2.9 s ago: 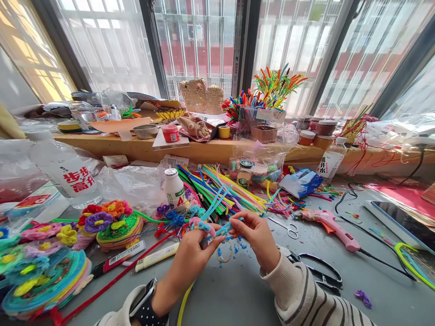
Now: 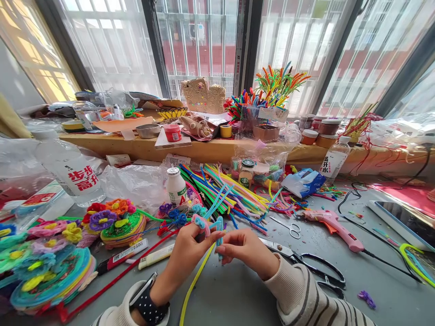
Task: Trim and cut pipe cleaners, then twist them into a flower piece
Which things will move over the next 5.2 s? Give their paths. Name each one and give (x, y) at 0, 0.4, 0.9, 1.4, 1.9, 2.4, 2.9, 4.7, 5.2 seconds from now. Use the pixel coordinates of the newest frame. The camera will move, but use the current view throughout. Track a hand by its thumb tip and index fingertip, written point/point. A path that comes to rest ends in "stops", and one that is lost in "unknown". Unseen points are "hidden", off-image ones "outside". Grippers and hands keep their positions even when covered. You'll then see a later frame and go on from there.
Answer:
light blue pipe cleaner: (220, 234) (221, 233) (221, 229) (221, 229) (220, 231) (225, 232) (224, 224) (213, 226) (208, 225)
light blue pipe cleaner: hidden hidden hidden hidden hidden hidden hidden (239, 218) (233, 233)
left hand: (221, 232)/(210, 242) (220, 233)/(210, 243) (220, 234)/(211, 239) (221, 232)/(212, 240) (221, 231)/(217, 239) (222, 238)/(220, 249) (221, 234)/(216, 244) (227, 233)/(225, 237) (221, 229)/(221, 225)
right hand: (218, 250)/(220, 254) (217, 251)/(220, 254) (221, 240)/(219, 247) (219, 245)/(221, 247) (224, 238)/(225, 248) (231, 229)/(228, 221) (236, 223)/(237, 225) (247, 206)/(246, 212) (238, 218)/(239, 221)

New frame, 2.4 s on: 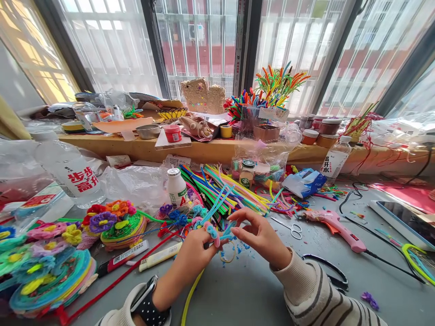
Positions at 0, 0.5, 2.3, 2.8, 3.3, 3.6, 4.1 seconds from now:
light blue pipe cleaner: (226, 233) (225, 224) (214, 227) (209, 226) (209, 226) (209, 227) (201, 227)
light blue pipe cleaner: hidden hidden (240, 219) (235, 234) (226, 230) (227, 235) (228, 228)
left hand: (223, 239)/(222, 250) (222, 235)/(217, 245) (228, 234)/(226, 238) (222, 230)/(222, 226) (221, 231)/(221, 226) (221, 232)/(221, 233) (216, 226)/(214, 226)
right hand: (233, 230)/(229, 222) (238, 223)/(238, 226) (248, 206)/(247, 213) (239, 219)/(240, 222) (232, 230)/(229, 234) (231, 232)/(229, 238) (229, 240)/(226, 223)

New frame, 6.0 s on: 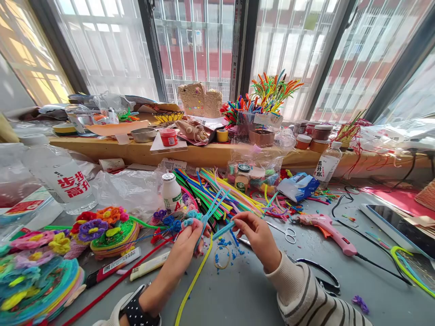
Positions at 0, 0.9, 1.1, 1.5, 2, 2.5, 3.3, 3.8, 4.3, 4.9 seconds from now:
light blue pipe cleaner: (202, 231) (212, 248) (211, 247) (218, 238) (220, 241) (221, 251) hidden hidden hidden (201, 225)
light blue pipe cleaner: (223, 230) (215, 246) (214, 246) (221, 237) (223, 240) (224, 251) hidden hidden hidden hidden
light blue pipe cleaner: (214, 208) (214, 208) (214, 208) (214, 208) (214, 208) (214, 208) (214, 208) (213, 209) (235, 217) (236, 220)
left hand: (205, 222)/(210, 232) (215, 238)/(217, 237) (215, 238)/(215, 238) (220, 246)/(218, 238) (223, 248)/(219, 251) (224, 245)/(226, 251) (200, 222)/(202, 230) (201, 223)/(203, 216) (212, 236)/(209, 232) (215, 234)/(211, 227)
right hand: (235, 221)/(233, 221) (224, 237)/(223, 232) (221, 240)/(222, 230) (223, 240)/(221, 230) (226, 235)/(222, 233) (226, 239)/(218, 236) (228, 240)/(215, 229) (226, 242)/(215, 235) (233, 223)/(227, 225) (243, 214)/(237, 219)

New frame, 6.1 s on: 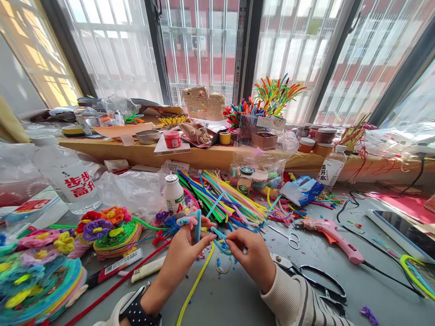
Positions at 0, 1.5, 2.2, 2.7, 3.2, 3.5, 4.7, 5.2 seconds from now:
light blue pipe cleaner: (198, 225) (197, 229) (205, 239) (203, 238) (202, 236) (199, 231) (206, 231) (199, 227)
light blue pipe cleaner: (220, 235) (217, 247) (221, 269) (221, 291) (221, 287) (221, 285) (231, 252) (225, 256)
left hand: (213, 234)/(206, 223) (211, 234)/(207, 230) (216, 242)/(215, 240) (215, 245)/(216, 242) (216, 240)/(211, 239) (215, 236)/(208, 234) (220, 242)/(215, 232) (216, 237)/(209, 225)
right hand: (229, 241)/(224, 245) (224, 249)/(222, 251) (221, 252)/(224, 262) (221, 256)/(225, 264) (221, 254)/(225, 263) (220, 252)/(226, 262) (232, 235)/(232, 242) (224, 243)/(223, 251)

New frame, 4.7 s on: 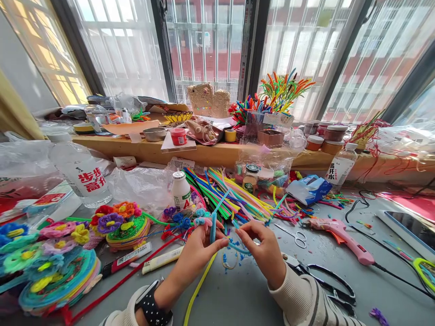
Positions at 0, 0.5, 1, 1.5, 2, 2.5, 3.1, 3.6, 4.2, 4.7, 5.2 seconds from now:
light blue pipe cleaner: (213, 226) (206, 222) (209, 223) (200, 220) (196, 220) (195, 220) (204, 223) (219, 234) (226, 244) (227, 251) hidden
light blue pipe cleaner: (238, 248) (233, 251) (230, 252) (228, 238) (226, 235) (224, 234) (231, 230) (231, 244) (231, 246) (230, 250) hidden
left hand: (227, 238)/(222, 228) (223, 233)/(216, 221) (224, 235)/(216, 221) (216, 229)/(209, 220) (214, 225)/(204, 219) (214, 225)/(204, 220) (219, 229)/(212, 226) (231, 246)/(227, 241) (235, 251)/(230, 249) (236, 248)/(240, 253) (218, 227)/(218, 229)
right hand: (239, 231)/(239, 238) (231, 238)/(229, 247) (225, 247)/(224, 257) (226, 250)/(225, 232) (232, 242)/(229, 230) (233, 240)/(229, 233) (242, 225)/(237, 224) (240, 234)/(235, 226) (237, 237)/(234, 226) (237, 237)/(228, 229) (236, 235)/(229, 225)

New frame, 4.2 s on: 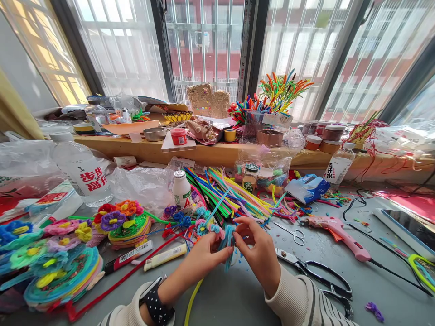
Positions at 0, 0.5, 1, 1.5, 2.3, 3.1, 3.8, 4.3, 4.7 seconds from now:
light blue pipe cleaner: (226, 241) (227, 248) hidden hidden (215, 228) (223, 232) (223, 238) (222, 249) (224, 253)
light blue pipe cleaner: (219, 204) (219, 204) (219, 204) (225, 204) (233, 222) (239, 240) (234, 233) (231, 232) (231, 236)
left hand: (235, 247)/(229, 246) (236, 245)/(240, 250) (218, 225)/(218, 227) (207, 214)/(207, 212) (223, 223)/(225, 228) (230, 234)/(231, 250) (231, 239)/(231, 254) (232, 240)/(233, 258) (233, 242)/(237, 264)
right hand: (237, 234)/(234, 224) (236, 234)/(228, 226) (236, 233)/(229, 223) (233, 237)/(225, 231) (242, 226)/(236, 224) (238, 236)/(242, 244) (237, 236)/(231, 230) (237, 239)/(228, 224) (238, 241)/(229, 228)

